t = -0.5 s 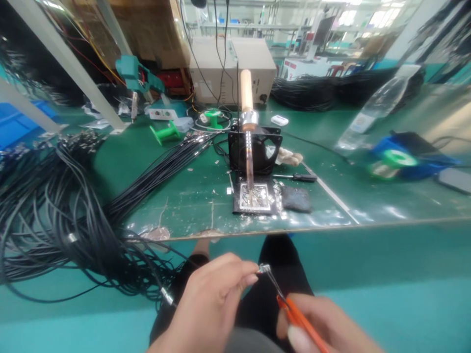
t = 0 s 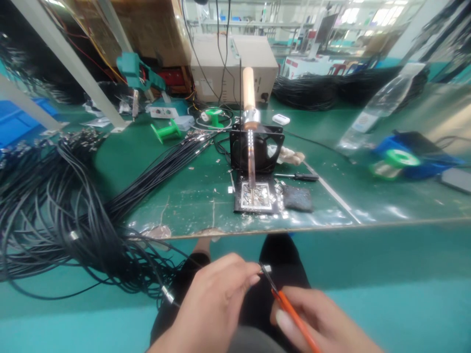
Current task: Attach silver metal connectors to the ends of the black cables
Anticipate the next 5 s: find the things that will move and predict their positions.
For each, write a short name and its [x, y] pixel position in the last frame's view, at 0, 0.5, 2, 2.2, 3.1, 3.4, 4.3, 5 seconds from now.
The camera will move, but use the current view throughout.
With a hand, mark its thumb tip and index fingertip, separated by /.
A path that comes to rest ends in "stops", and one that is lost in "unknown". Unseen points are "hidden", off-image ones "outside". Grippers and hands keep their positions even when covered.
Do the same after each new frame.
orange-handled scissors: hidden [291, 312] [358, 196] [349, 199] [357, 200] stops
black cable with silver connector: [261, 272] [260, 270] [257, 274] [257, 278] [262, 287] [262, 287] [262, 286] [257, 285]
left hand: [250, 275]/[265, 282] [249, 273]/[263, 280] [249, 274]/[256, 284] [247, 274]/[254, 287] [244, 282]/[259, 296] [245, 283]/[258, 300] [245, 282]/[259, 294] [251, 285]/[254, 294]

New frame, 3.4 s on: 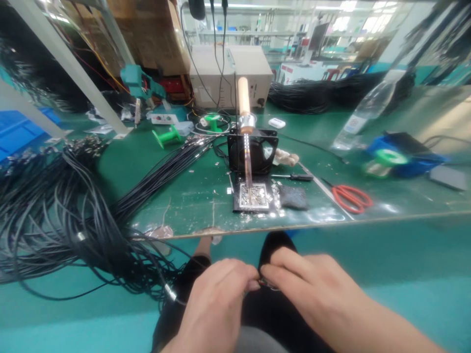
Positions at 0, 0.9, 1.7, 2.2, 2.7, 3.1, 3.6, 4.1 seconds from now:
black cable with silver connector: [260, 280] [260, 280] [255, 278] [256, 260] stops
left hand: [244, 276]/[257, 292] [244, 276]/[257, 287] [249, 278]/[253, 287] [254, 260]/[256, 267] [254, 258]/[255, 268] [254, 260]/[253, 271] stops
right hand: [298, 292]/[266, 286] [291, 293]/[268, 290] [262, 272]/[266, 293] [260, 255]/[261, 274] stops

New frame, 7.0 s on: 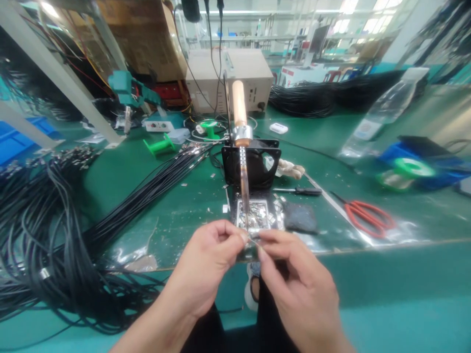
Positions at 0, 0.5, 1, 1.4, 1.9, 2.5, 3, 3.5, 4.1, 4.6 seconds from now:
right hand: [265, 252]/[258, 256] [265, 250]/[257, 254] [264, 247]/[257, 251] [263, 247]/[256, 250] [263, 246]/[256, 249] [262, 238]/[258, 245] [255, 228]/[258, 237] [257, 230]/[258, 238] [260, 243]/[257, 251] [258, 246]/[253, 251]

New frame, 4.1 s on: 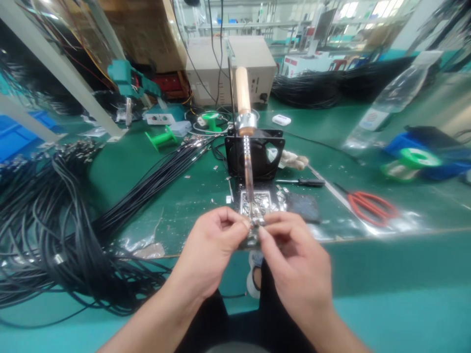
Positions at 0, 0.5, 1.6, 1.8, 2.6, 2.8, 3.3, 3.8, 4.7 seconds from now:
black cable with silver connector: [251, 226] [251, 224] [252, 223] [251, 223] [251, 228] [252, 235] [255, 264] [254, 284] [260, 291]
left hand: [253, 224]/[246, 231] [254, 223]/[247, 230] [253, 225]/[248, 229] [253, 224]/[248, 229] [254, 227]/[247, 233] [254, 233]/[246, 243] [262, 263]/[247, 276] [259, 280]/[249, 298] [262, 296]/[256, 304]
right hand: [263, 230]/[260, 238] [260, 233]/[256, 238] [258, 215]/[262, 224] [258, 217]/[262, 224] [258, 221]/[262, 228] [258, 229]/[261, 238] [261, 252]/[267, 266] [263, 264]/[273, 285] [273, 278]/[276, 292]

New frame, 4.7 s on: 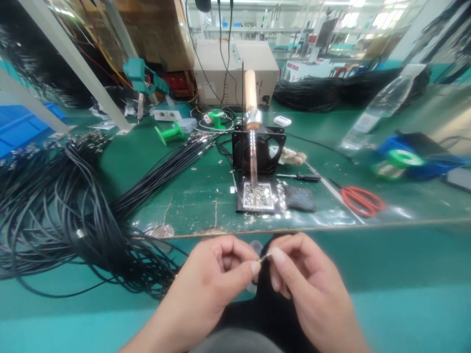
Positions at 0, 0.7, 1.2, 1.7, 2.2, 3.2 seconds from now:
orange-handled scissors: [359, 200] [359, 200] [361, 200] [338, 237] [300, 300] [303, 292]
black cable with silver connector: [261, 260] [259, 259] [255, 270] [257, 278] [258, 287] [258, 280]
left hand: [263, 263]/[258, 271] [259, 256]/[260, 273] [249, 260]/[252, 281] [247, 269]/[251, 289] [249, 279]/[254, 301] [249, 274]/[252, 293]
right hand: [273, 248]/[275, 262] [347, 208]/[354, 209] [358, 200]/[362, 203] unknown

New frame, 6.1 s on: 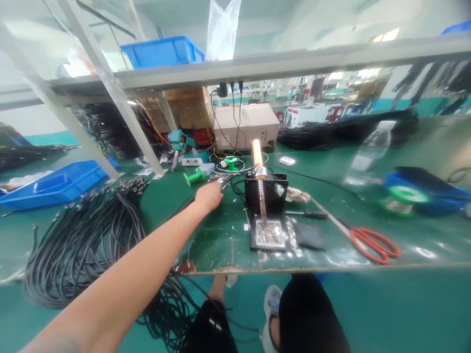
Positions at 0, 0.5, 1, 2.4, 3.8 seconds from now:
black cable with silver connector: [221, 185] [200, 169] [266, 315] [277, 309] [274, 303]
left hand: [227, 194]/[223, 189] [193, 156]/[195, 156] [240, 308]/[256, 333] [271, 316]/[275, 329] [269, 305]/[275, 320]

